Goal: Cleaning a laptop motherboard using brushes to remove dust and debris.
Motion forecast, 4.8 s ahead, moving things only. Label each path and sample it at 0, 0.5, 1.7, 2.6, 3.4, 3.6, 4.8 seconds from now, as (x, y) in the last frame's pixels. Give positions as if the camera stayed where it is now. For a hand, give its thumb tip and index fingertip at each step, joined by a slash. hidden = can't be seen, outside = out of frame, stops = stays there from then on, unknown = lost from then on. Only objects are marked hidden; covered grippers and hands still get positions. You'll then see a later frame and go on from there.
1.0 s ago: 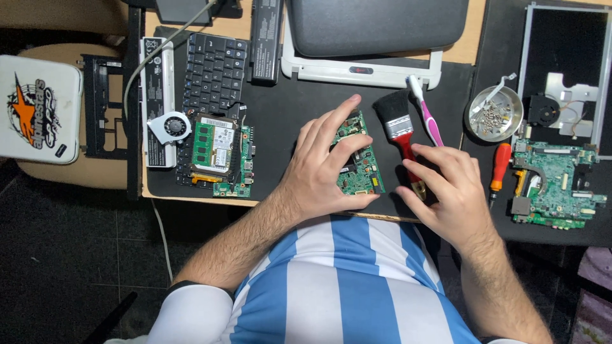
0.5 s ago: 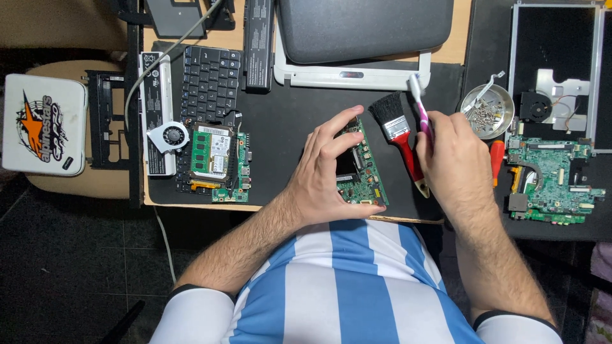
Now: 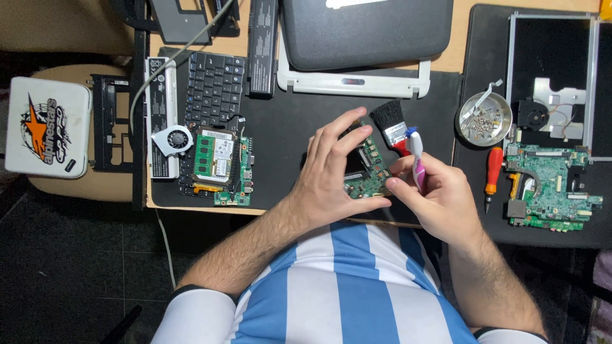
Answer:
small green laptop motherboard: (363, 164) (361, 178) (353, 177) (347, 173) (348, 179) (353, 182) (341, 173)
pink and white toothbrush: (419, 170) (421, 163) (391, 172) (390, 171) (382, 174) (381, 174) (399, 131)
left hand: (393, 201)/(366, 130) (357, 173)/(357, 155) (352, 159)/(349, 151) (346, 157)/(343, 146) (347, 162)/(344, 151) (353, 166)/(351, 155) (335, 162)/(328, 157)
right hand: (390, 182)/(394, 176) (397, 165)/(390, 153) (403, 178)/(395, 174) (402, 175)/(398, 178) (387, 177)/(385, 179) (386, 179)/(383, 180) (430, 157)/(440, 149)

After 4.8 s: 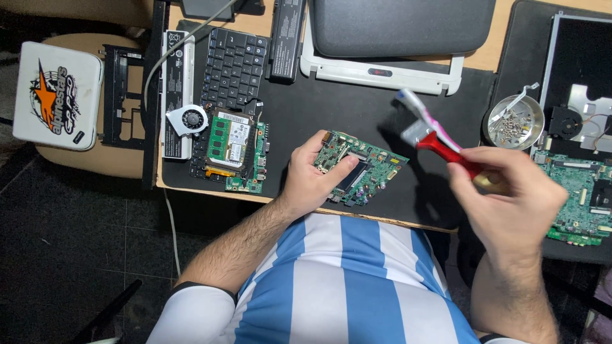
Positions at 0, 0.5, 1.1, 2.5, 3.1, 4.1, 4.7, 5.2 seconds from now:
small green laptop motherboard: (360, 168) (355, 172) (359, 187) (353, 187) (360, 190) (365, 178) (379, 164) (375, 164)
red-handled paintbrush: (435, 145) (459, 168) (450, 165) (443, 185) (442, 157) (402, 160) stops
left hand: (355, 157)/(348, 151) (362, 159)/(358, 148) (369, 175)/(374, 152) (367, 174)/(372, 153) (368, 175)/(371, 157) (356, 169)/(338, 129) (360, 147)/(354, 140) (354, 145)/(348, 146)
right hand: (456, 159)/(468, 152) (499, 165)/(525, 151) (476, 161)/(506, 154) (461, 175)/(493, 169) (460, 151)/(490, 145) (419, 184)/(425, 168) (372, 190)/(384, 172) (374, 188)/(384, 167)

